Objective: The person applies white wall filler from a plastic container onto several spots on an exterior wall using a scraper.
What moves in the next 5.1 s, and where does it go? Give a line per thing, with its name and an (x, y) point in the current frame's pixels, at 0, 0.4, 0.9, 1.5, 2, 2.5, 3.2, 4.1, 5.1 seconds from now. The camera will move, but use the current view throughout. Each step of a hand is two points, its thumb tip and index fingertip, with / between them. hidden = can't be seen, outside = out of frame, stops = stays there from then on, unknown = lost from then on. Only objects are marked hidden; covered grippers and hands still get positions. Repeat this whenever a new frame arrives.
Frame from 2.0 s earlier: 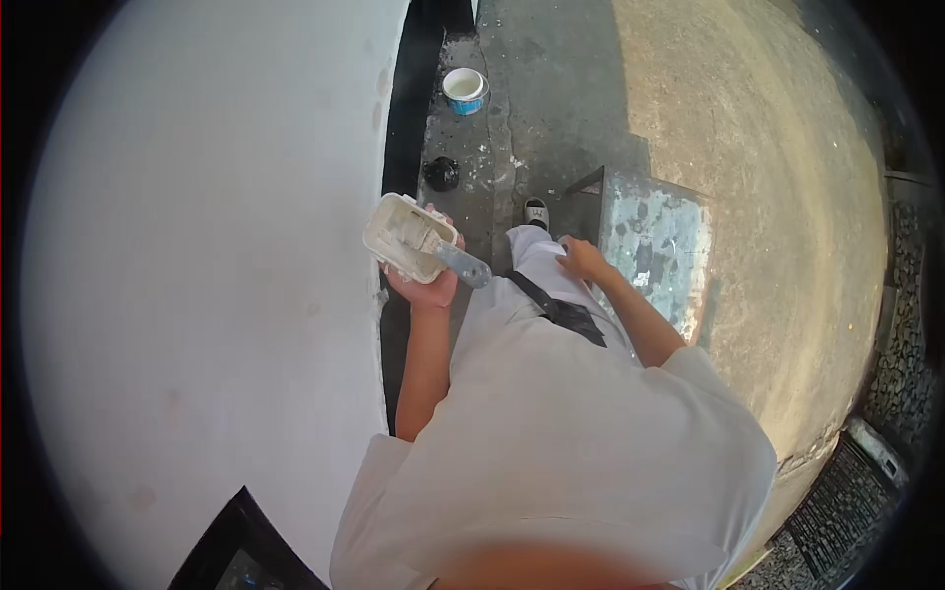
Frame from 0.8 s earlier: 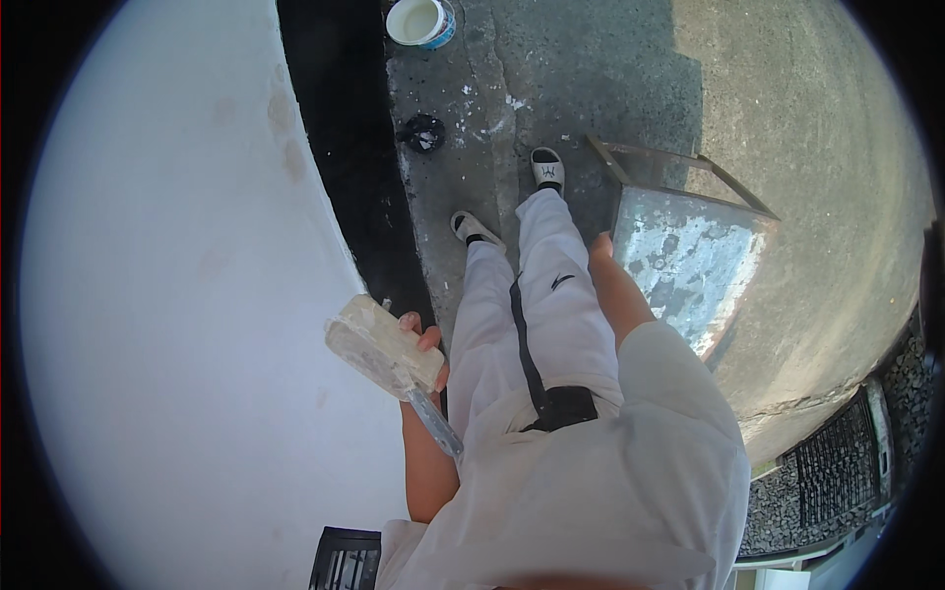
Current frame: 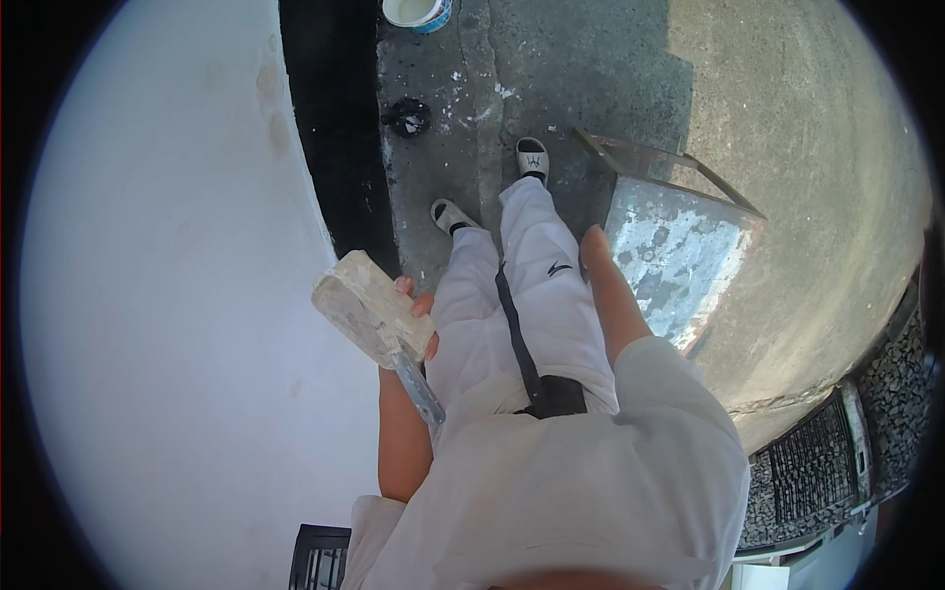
white plastic filler container: (372, 310) (404, 286) (407, 276) (419, 251) (438, 275) (401, 244) (306, 350) (710, 222) hidden
metal scraper with blue-gray handle: (394, 354) (422, 336) (422, 311) (427, 282) (447, 319) (422, 273) (334, 339) (745, 167) hidden
left hand: (352, 311)/(377, 275) (374, 284)/(414, 255) (380, 281)/(413, 245) (384, 257)/(428, 221) (406, 277)/(465, 250) (342, 267)/(413, 186) (311, 395)/(250, 319) (676, 291)/(635, 239) unknown
right hand: (584, 253)/(589, 247) (589, 248)/(595, 243) (614, 167)/(632, 175) (604, 178)/(628, 182) (602, 198)/(624, 201) (628, 160)/(624, 171) (482, 300)/(361, 249) (799, 132)/(763, 117) unknown

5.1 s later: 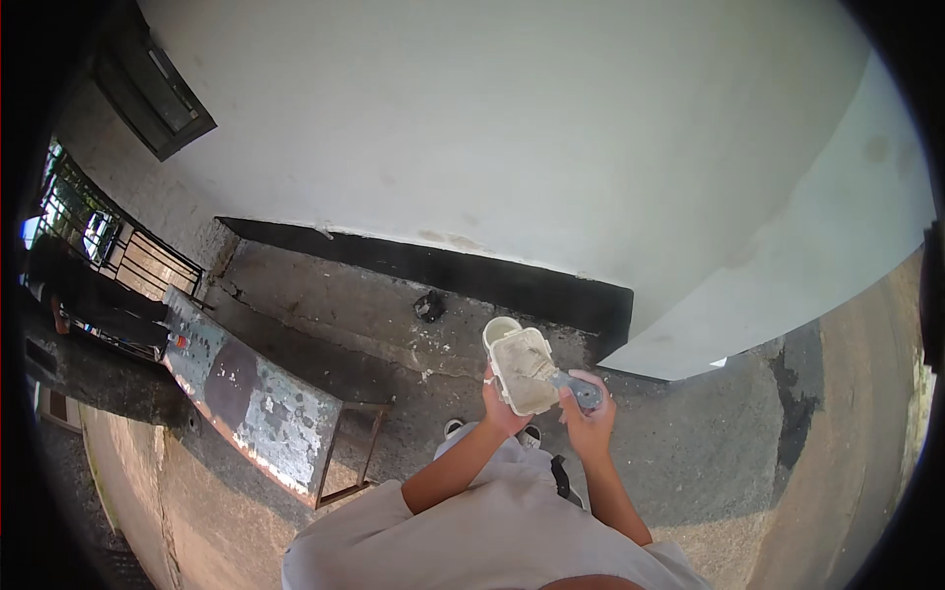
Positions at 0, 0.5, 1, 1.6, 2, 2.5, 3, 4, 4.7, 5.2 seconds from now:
white plastic filler container: (524, 370) (552, 370) (541, 363) (482, 361) (392, 330) (335, 299) (353, 258) (338, 223) (330, 221) (332, 213)
metal scraper with blue-gray handle: (555, 378) (582, 394) (566, 398) (501, 382) (438, 317) (346, 275) (374, 131) (417, 55) stops
left hand: (492, 356)/(527, 340) (522, 356)/(561, 344) (502, 347)/(543, 333) (449, 352)/(485, 334) (356, 322)/(393, 304) (303, 296)/(338, 275) (327, 254)/(355, 239) (320, 211)/(345, 204) (319, 207)/(341, 202) (319, 203)/(340, 197)
right hand: (561, 387)/(571, 371) (585, 406)/(596, 391) (565, 424)/(568, 407) (517, 404)/(515, 387) (476, 344)/(472, 331) (356, 307)/(373, 290) (375, 151)/(386, 132) (421, 72)/(426, 54) (410, 76)/(415, 57) (414, 74)/(416, 53)

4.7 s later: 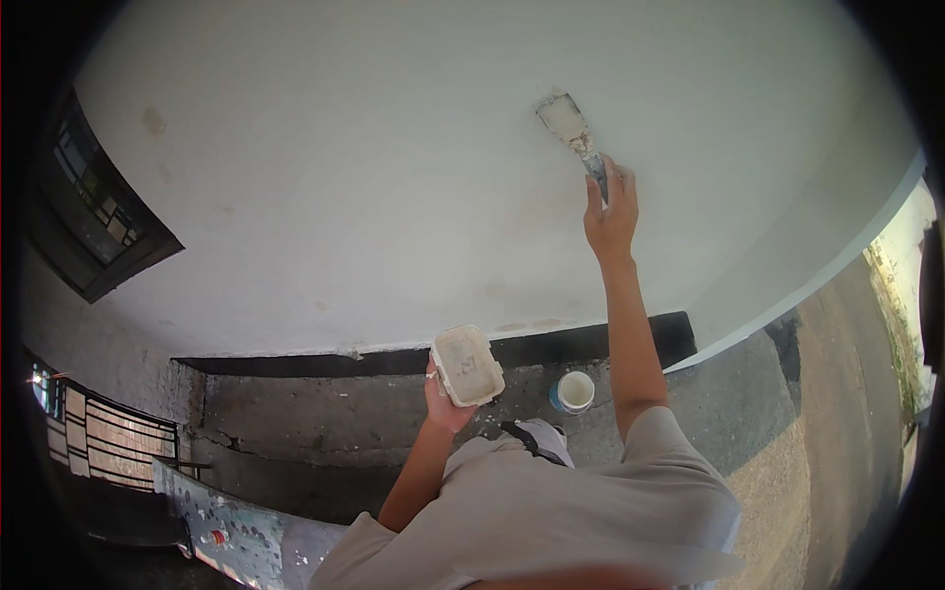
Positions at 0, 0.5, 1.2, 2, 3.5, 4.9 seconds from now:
white plastic filler container: (467, 366) (457, 354) (464, 347) (496, 335) (470, 355) (497, 331)
metal scraper with blue-gray handle: (585, 149) (586, 144) (597, 173) (580, 345) (565, 138) (569, 154)
left hand: (437, 352)/(469, 338) (427, 346)/(459, 331) (430, 333)/(469, 322) (453, 329)/(498, 310) (425, 356)/(457, 329) (456, 320)/(497, 306)
right hand: (594, 178)/(603, 156) (592, 174)/(603, 149) (599, 202)/(613, 181) (600, 364)/(565, 368) (562, 155)/(574, 137) (564, 176)/(580, 159)

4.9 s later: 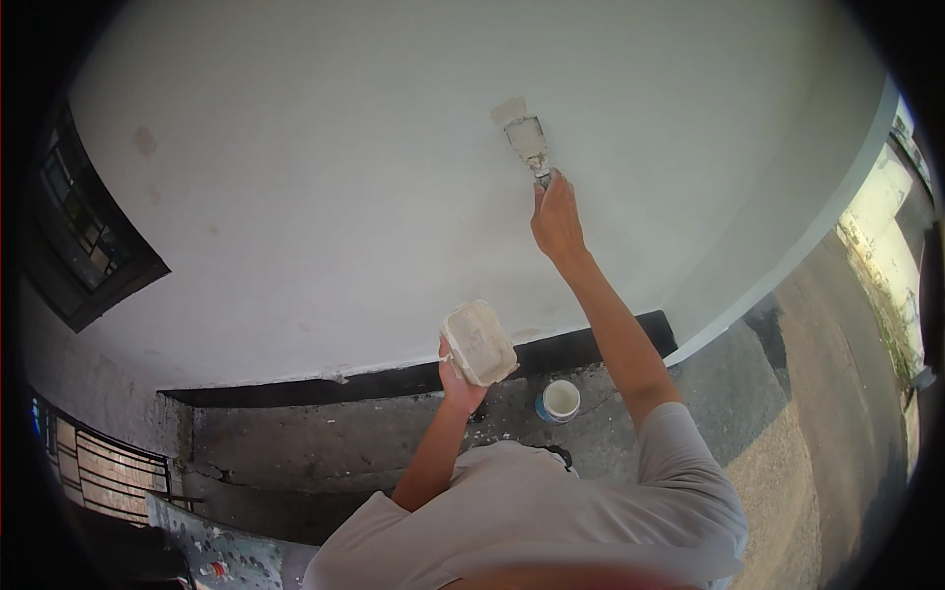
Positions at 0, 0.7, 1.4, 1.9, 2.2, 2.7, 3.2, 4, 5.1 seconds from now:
white plastic filler container: (480, 344) (477, 344) (492, 342) (490, 347) (474, 356) (486, 342) (546, 331) (533, 360) (567, 378)
metal scraper with blue-gray handle: (539, 167) (529, 152) (534, 155) (539, 164) (564, 264) (562, 268) (569, 341) (567, 372) (561, 386)
left hand: (439, 336)/(478, 320) (438, 337)/(475, 322) (456, 332)/(493, 320) (454, 334)/(494, 324) (437, 345)/(476, 332) (452, 332)/(490, 319) (515, 328)/(545, 312) (506, 367)/(532, 339) (553, 355)/(584, 373)
right hand: (535, 188)/(549, 171) (526, 176)/(542, 163) (532, 177)/(547, 158) (536, 188)/(550, 175) (560, 279)/(568, 267) (564, 280)/(564, 274) (583, 362)/(581, 338) (574, 377)/(571, 344) (530, 425)/(559, 398)

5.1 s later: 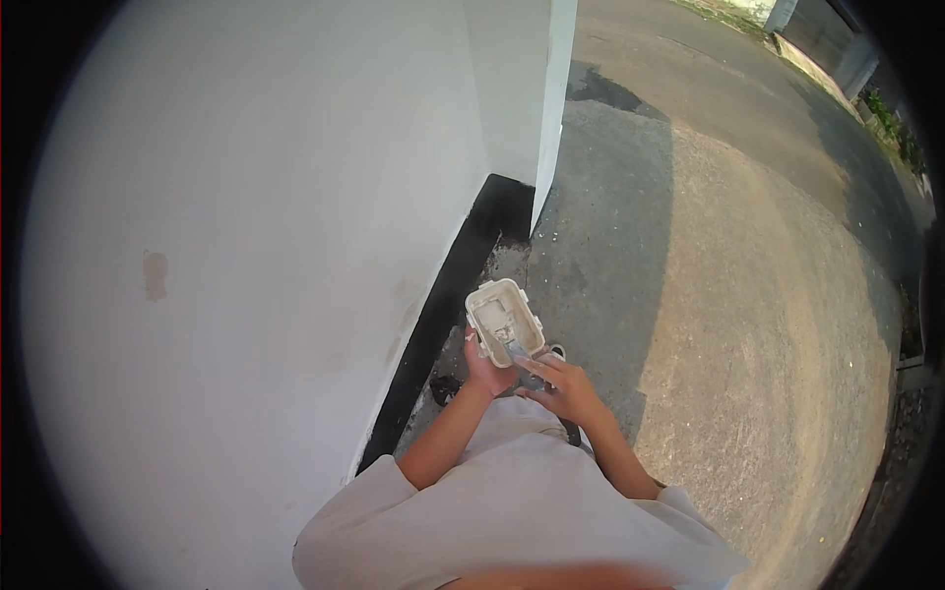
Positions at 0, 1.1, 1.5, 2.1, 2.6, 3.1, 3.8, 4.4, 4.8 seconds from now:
white plastic filler container: (503, 322) (519, 286) (529, 245) (507, 206) (532, 220) (559, 237) (602, 347) (644, 304) (655, 304)
metal scraper with blue-gray handle: (509, 341) (545, 289) (555, 247) (529, 203) (558, 211) (587, 219) (627, 317) (656, 272) (675, 281)
left hand: (470, 317)/(512, 301) (496, 286)/(520, 270) (508, 241)/(535, 229) (500, 205)/(517, 197) (513, 196)/(514, 195) (545, 256)/(550, 226) (595, 370)/(588, 340) (638, 326)/(630, 298) (650, 321)/(643, 297)
right hand: (523, 396)/(521, 355) (565, 289)/(562, 283) (581, 244)/(576, 243) (550, 193)/(544, 194) (558, 185)/(552, 176) (604, 198)/(598, 205) (635, 293)/(627, 294) (666, 257)/(656, 257) (681, 254)/(672, 259)

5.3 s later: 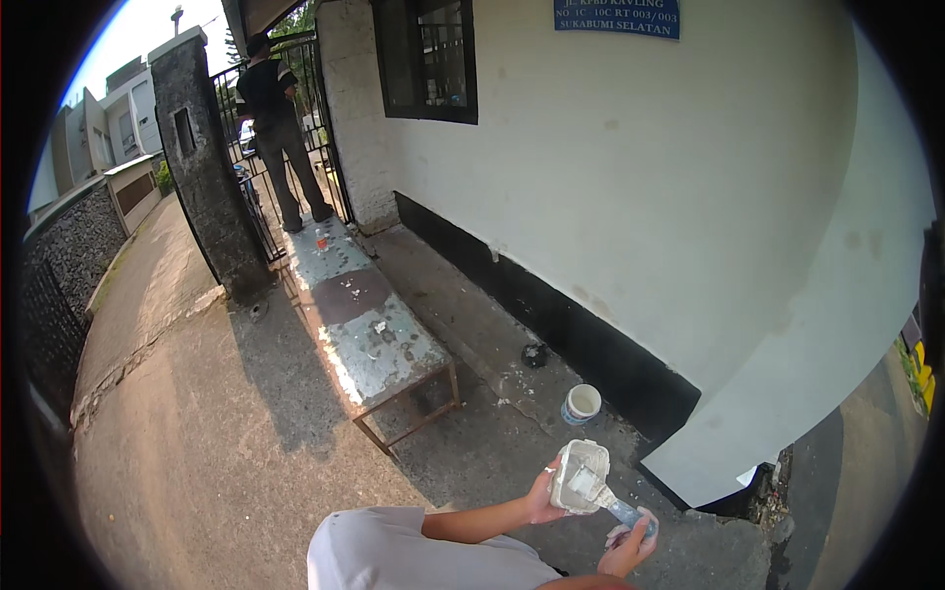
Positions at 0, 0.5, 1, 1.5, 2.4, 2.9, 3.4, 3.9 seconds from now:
white plastic filler container: (580, 476) (565, 442) (653, 441) (705, 470) (677, 443) (680, 417) (715, 436) (717, 435)
metal scraper with blue-gray handle: (608, 501) (588, 463) (679, 464) (716, 502) (730, 468) (751, 456) (754, 447) (752, 446)
left hand: (563, 456)/(594, 459) (548, 424)/(579, 429) (640, 418)/(663, 433) (702, 444)/(719, 467) (670, 418)/(688, 433) (672, 394)/(689, 409) (709, 417)/(722, 428) (713, 415)/(723, 426)
right hand: (647, 517)/(638, 511) (622, 473)/(614, 469) (697, 480)/(692, 476) (727, 522)/(723, 520) (742, 492)/(733, 483) (743, 466)/(740, 468) (745, 456)/(746, 457) (743, 456)/(743, 456)

